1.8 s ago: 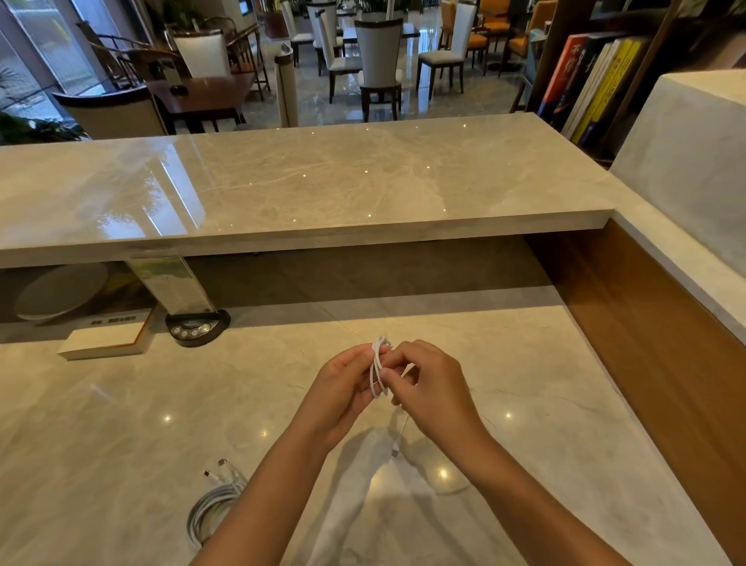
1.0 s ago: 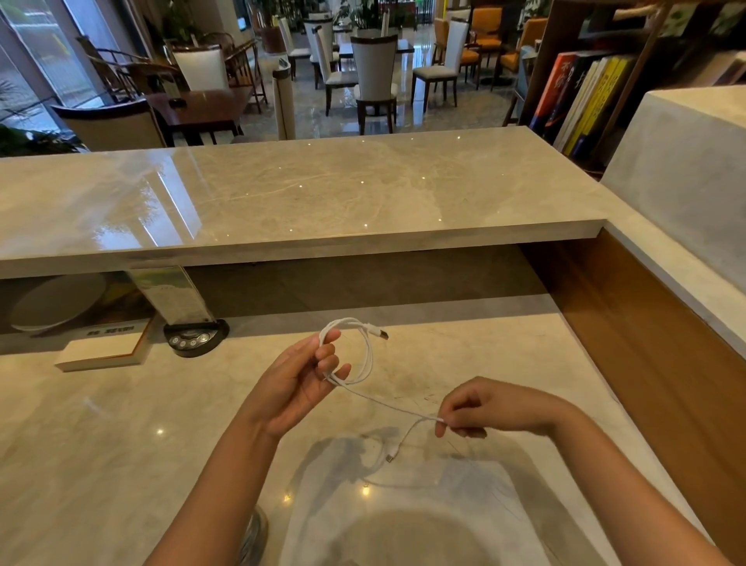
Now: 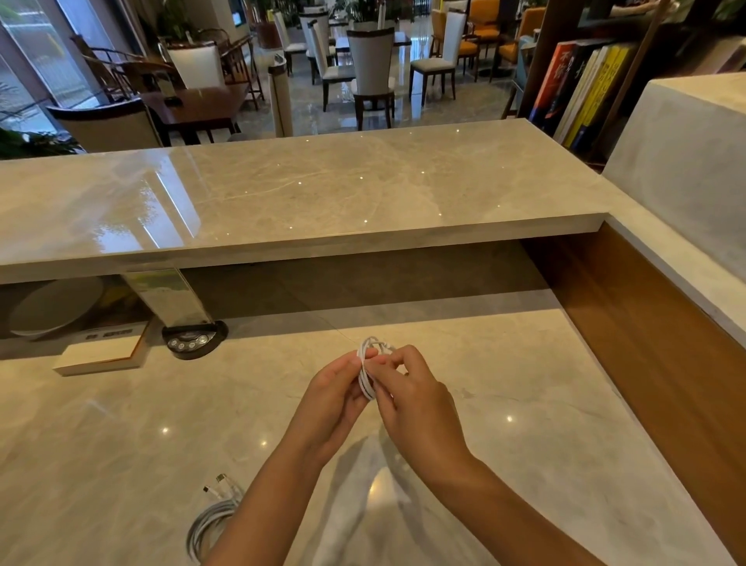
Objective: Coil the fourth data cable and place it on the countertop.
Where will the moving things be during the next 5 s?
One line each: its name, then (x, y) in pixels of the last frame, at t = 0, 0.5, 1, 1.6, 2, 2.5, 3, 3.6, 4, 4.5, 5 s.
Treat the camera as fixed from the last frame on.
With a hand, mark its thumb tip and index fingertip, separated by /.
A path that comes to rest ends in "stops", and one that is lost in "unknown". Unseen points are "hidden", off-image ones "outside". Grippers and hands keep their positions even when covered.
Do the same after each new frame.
white data cable: (372, 366) (380, 370) (415, 381) (375, 326) (372, 354) (389, 357) (396, 355) (382, 363) (392, 369) (419, 395) (421, 396)
left hand: (362, 354)/(386, 347) (361, 353)/(382, 354) (392, 380)/(406, 392) (355, 334)/(365, 323) (349, 358)/(358, 348) (374, 360)/(380, 352) (377, 357)/(388, 349) (360, 366)/(373, 356) (372, 365)/(384, 357) (397, 369)/(413, 379) (402, 370)/(419, 376)
right hand: (368, 383)/(362, 358) (390, 339)/(387, 318) (429, 351)/(407, 354) (410, 389)/(385, 429) (474, 346)/(465, 332) (417, 377)/(405, 378) (395, 377)/(399, 362) (456, 344)/(446, 337) (514, 343)/(506, 331) (450, 365)/(430, 370) (411, 368)/(401, 366)

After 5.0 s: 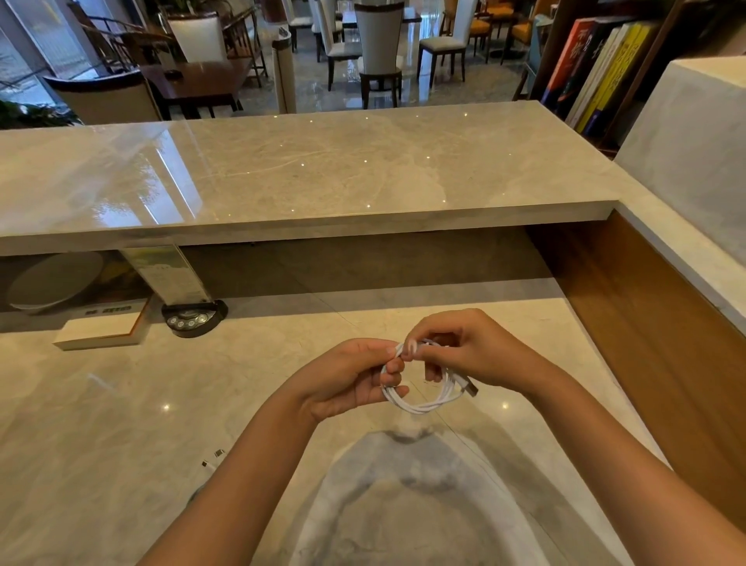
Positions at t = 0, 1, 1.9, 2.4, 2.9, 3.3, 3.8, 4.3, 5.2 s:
white data cable: (420, 379) (420, 410) (391, 364) (398, 380) (400, 377) (407, 392) (418, 411) (401, 407) (266, 483)
left hand: (401, 353)/(419, 359) (413, 375)/(433, 392) (369, 357)/(379, 334) (380, 357)/(395, 339) (389, 366)/(387, 345) (378, 353)/(377, 359) (391, 357)/(392, 369) (376, 413)/(389, 402) (246, 524)/(256, 499)
right hand: (411, 352)/(401, 349) (413, 353)/(416, 376) (446, 337)/(442, 324) (427, 355)/(403, 355) (410, 359)/(402, 361) (418, 376)/(405, 375) (407, 383)/(407, 381) (411, 381)/(409, 390) (281, 456)/(284, 465)

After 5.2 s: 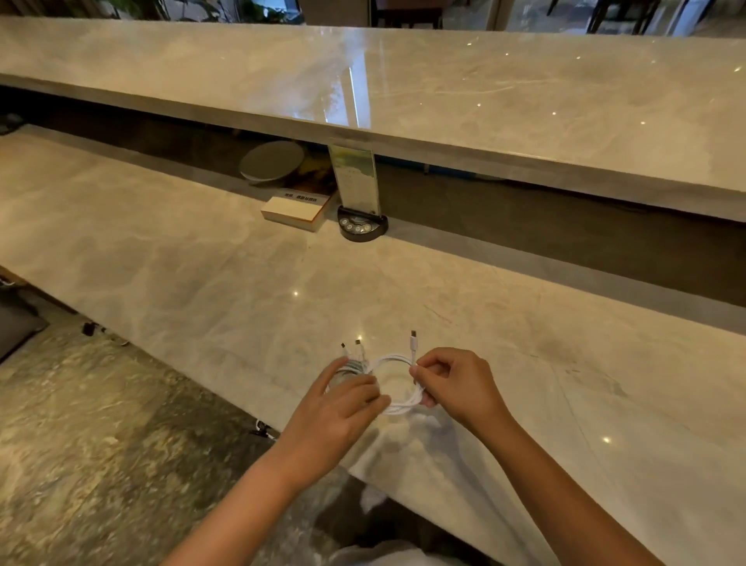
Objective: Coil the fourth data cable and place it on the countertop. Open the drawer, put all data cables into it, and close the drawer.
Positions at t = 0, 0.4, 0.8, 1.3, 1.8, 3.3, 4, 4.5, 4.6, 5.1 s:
white data cable: (395, 384) (352, 363) (343, 383) (344, 387) hidden hidden hidden hidden hidden hidden
left hand: (371, 406)/(386, 392) (329, 386)/(338, 368) (319, 440)/(344, 399) (325, 434)/(349, 390) (395, 411)/(396, 393) (454, 503)/(452, 442) (455, 503)/(451, 441) (456, 506)/(451, 443) (455, 509)/(450, 445) (449, 503)/(452, 445)
right hand: (413, 369)/(414, 377) (372, 352)/(372, 355) (363, 374)/(365, 374) (367, 373)/(368, 366) (438, 420)/(447, 409) outside outside outside outside outside

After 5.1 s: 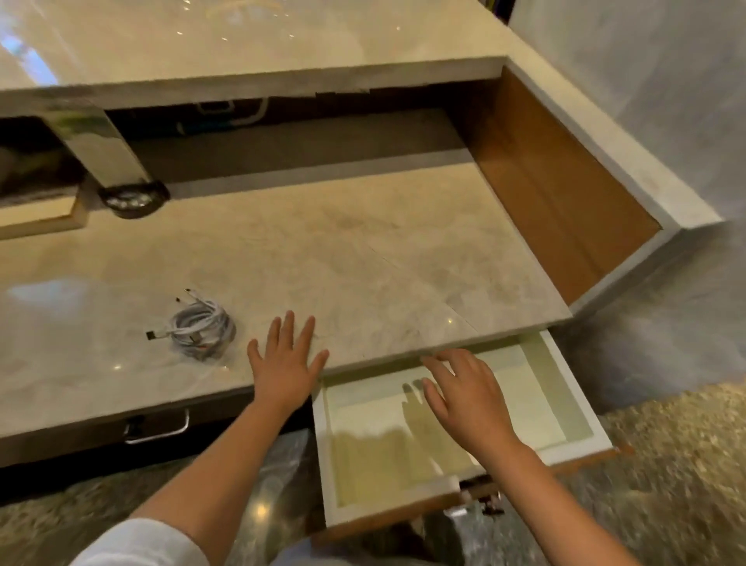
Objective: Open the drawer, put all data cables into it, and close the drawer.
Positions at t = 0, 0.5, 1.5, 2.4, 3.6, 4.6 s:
bundle of coiled data cables: (200, 328) (200, 328) (192, 325) (248, 280) (386, 390) (375, 411)
left hand: (324, 346)/(310, 314) (310, 353)/(291, 328) (305, 356)/(284, 330) stops
right hand: (427, 375)/(424, 363) (303, 269)/(286, 254) (229, 334)/(177, 343) (267, 300)/(233, 282) (394, 426)/(375, 385) (368, 436)/(356, 419)

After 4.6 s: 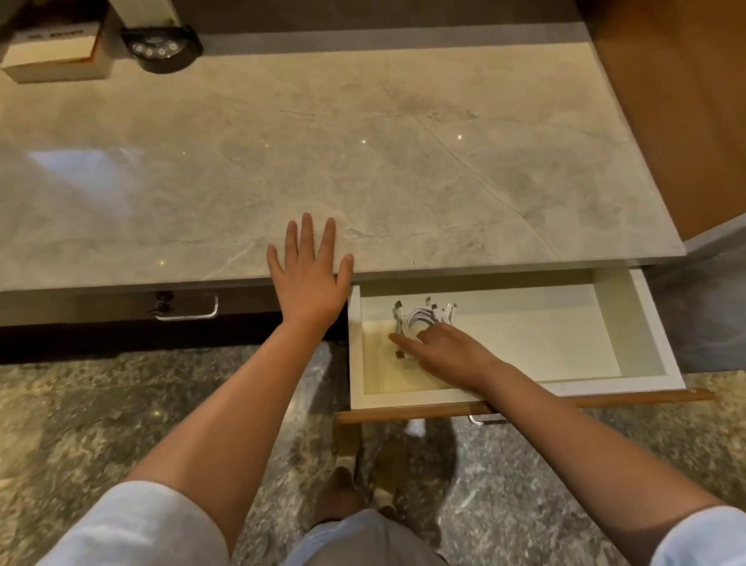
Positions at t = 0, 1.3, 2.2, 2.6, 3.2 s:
bundle of coiled data cables: (422, 326) (415, 329) (441, 332) (441, 332) hidden
wood-fronted drawer with white interior: (513, 341) (513, 341) (508, 345) (502, 322) (478, 285)
right hand: (405, 352)/(392, 334) (425, 359)/(419, 328) (458, 457)/(466, 415) (452, 407)/(462, 368) (430, 317)/(448, 297)

